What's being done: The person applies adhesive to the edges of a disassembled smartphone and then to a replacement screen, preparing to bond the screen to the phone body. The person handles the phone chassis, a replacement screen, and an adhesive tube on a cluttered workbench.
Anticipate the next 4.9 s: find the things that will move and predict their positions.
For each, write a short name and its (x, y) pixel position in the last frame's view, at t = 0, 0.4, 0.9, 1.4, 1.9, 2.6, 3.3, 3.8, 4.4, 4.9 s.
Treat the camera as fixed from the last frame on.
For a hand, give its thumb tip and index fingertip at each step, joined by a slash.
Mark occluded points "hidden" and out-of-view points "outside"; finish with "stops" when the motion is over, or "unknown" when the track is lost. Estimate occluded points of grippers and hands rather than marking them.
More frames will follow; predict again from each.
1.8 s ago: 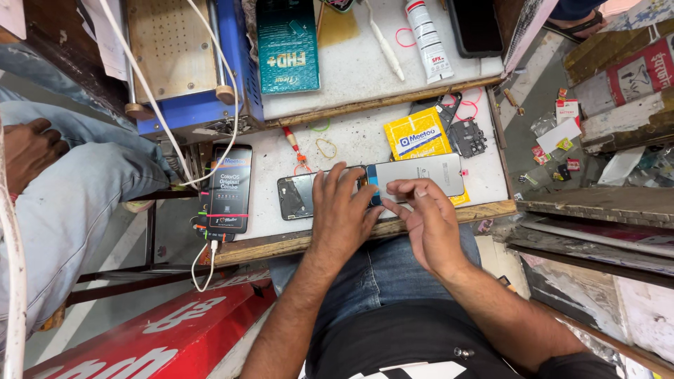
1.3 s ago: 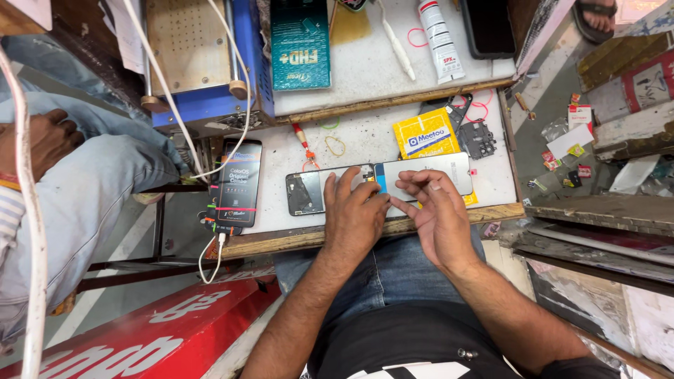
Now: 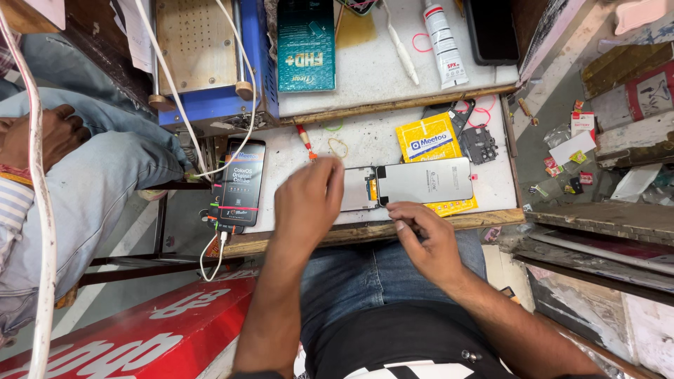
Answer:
small dark blade: hidden hidden hidden hidden hidden (228, 193) (344, 242) (351, 219) (358, 192) (358, 188)
left hand: (341, 173)/(337, 170) (302, 268)/(297, 271) (283, 266)/(277, 267) (297, 182)/(293, 180) (235, 145)/(227, 138) (233, 167)/(234, 169) (330, 235)/(337, 237) (357, 266)/(361, 259) (352, 194)/(352, 187) (355, 191)/(355, 187)
right hand: (399, 225)/(392, 214) (380, 235)/(372, 228) (351, 263)/(343, 257) (352, 259)/(345, 253) (349, 259)/(342, 253) (352, 261)/(343, 256) (357, 246)/(354, 244) (366, 260)/(361, 271) (364, 233)/(363, 201) (364, 229)/(365, 197)

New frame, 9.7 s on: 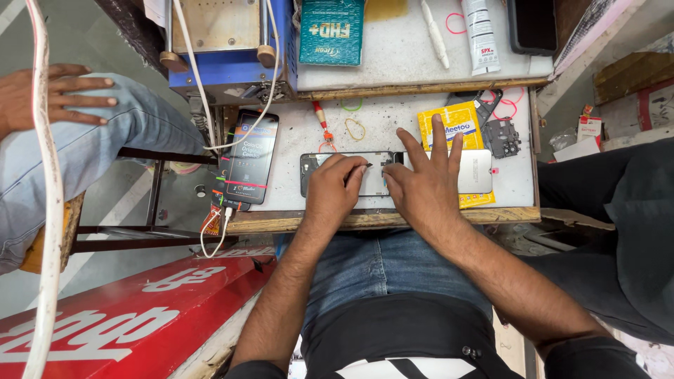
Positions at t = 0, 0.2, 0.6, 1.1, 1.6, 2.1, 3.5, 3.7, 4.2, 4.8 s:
white and red adhesive tube: (480, 34) (480, 34) (480, 34) (480, 34) (480, 34) (480, 34) (480, 34) (480, 34) (480, 34) (476, 5)
small dark blade: (369, 165) (365, 164) (365, 162) (345, 164) hidden hidden hidden hidden hidden hidden
left hand: (362, 168)/(362, 162) (361, 166)/(359, 159) (360, 165)/(358, 160) (339, 165)/(338, 159) (246, 91)/(236, 93) (355, 167)/(344, 165) (360, 166)/(360, 152) (434, 124)/(437, 102) (508, 55)/(540, 28) (496, 48)/(505, 37)
right hand: (388, 181)/(387, 171) (386, 180)/(387, 170) (382, 195)/(383, 185) (380, 275)/(380, 268) (402, 226)/(412, 217) (414, 222)/(420, 210) (380, 364)/(345, 358) (377, 364)/(346, 358) (404, 337)/(369, 330) (418, 327)/(378, 306)

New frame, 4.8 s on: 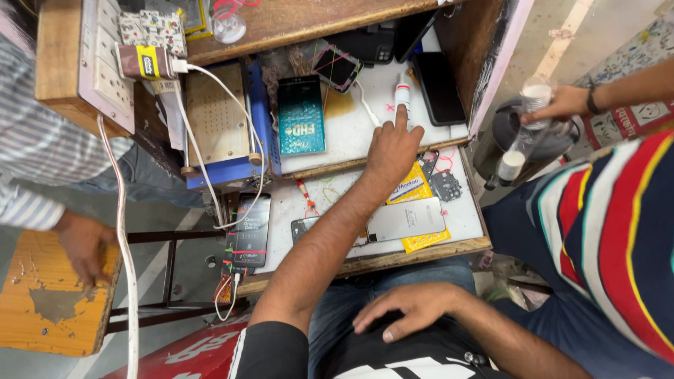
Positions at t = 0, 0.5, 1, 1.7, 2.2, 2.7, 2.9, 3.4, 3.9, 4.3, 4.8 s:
white and red adhesive tube: (402, 103) (391, 102) (348, 250) (312, 242) (329, 230) (332, 229) (335, 228) (334, 230) (329, 231) (323, 232) (309, 234)
left hand: (411, 138)/(415, 131) (389, 116)/(391, 102) (322, 268)/(327, 249) (300, 244)/(301, 237) (321, 231)/(315, 222) (325, 232)/(320, 223) (326, 231)/(320, 222) (326, 234)/(319, 226) (320, 238)/(313, 230) (315, 237)/(307, 231) (301, 240)/(293, 235)
right hand: (387, 343)/(359, 333) (389, 261)/(367, 245) (380, 221)/(373, 216) (378, 234)/(374, 226) (347, 258)/(340, 238) (346, 257)/(340, 235) (346, 254)/(339, 235) (350, 257)/(341, 240) stops

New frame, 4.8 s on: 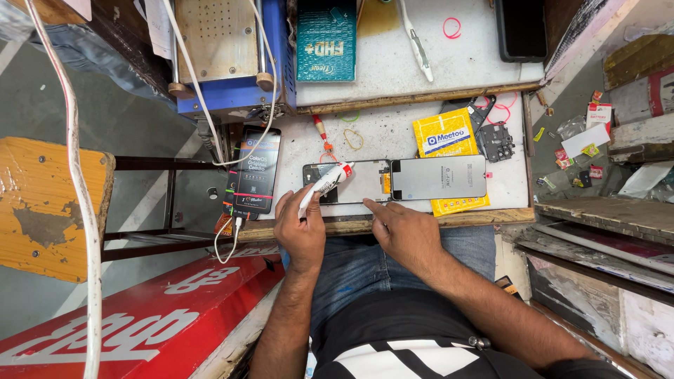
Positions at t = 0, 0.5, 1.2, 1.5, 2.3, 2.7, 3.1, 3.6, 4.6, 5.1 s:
white and red adhesive tube: (326, 184) (309, 186) (292, 188) (286, 191) (277, 198) (291, 195) (288, 195) (287, 195) (284, 202) (284, 201)
left hand: (319, 194)/(311, 187) (301, 195)/(293, 189) (285, 198)/(277, 191) (278, 199)/(271, 195) (274, 208)/(265, 203) (285, 205)/(276, 200) (283, 205)/(274, 200) (282, 206)/(273, 201) (280, 211)/(272, 207) (279, 211)/(270, 206)

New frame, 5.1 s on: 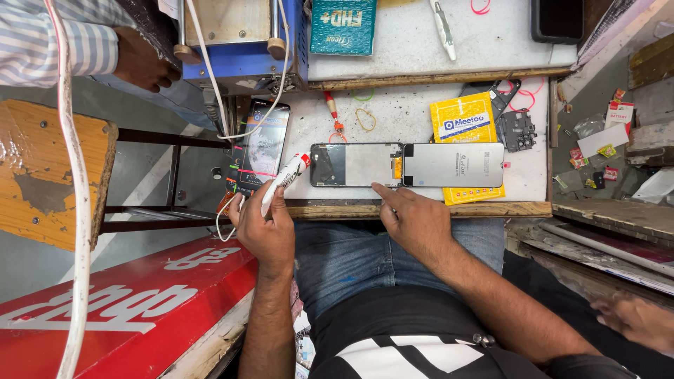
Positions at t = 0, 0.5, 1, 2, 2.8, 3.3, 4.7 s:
white and red adhesive tube: (285, 178) (275, 180) (344, 175) (361, 169) (349, 171) (338, 171) (321, 171)
left hand: (279, 188)/(270, 182) (269, 191)/(259, 185) (334, 169)/(335, 163) (360, 163)/(358, 161) (347, 164)/(343, 161) (336, 165)/(331, 161) (317, 166)/(313, 162)
right hand: (386, 205)/(377, 185) (388, 209)/(379, 193) (374, 226)/(372, 216) (380, 222)/(377, 215) (377, 223)/(375, 218) (376, 224)/(374, 217) (373, 222)/(375, 212)

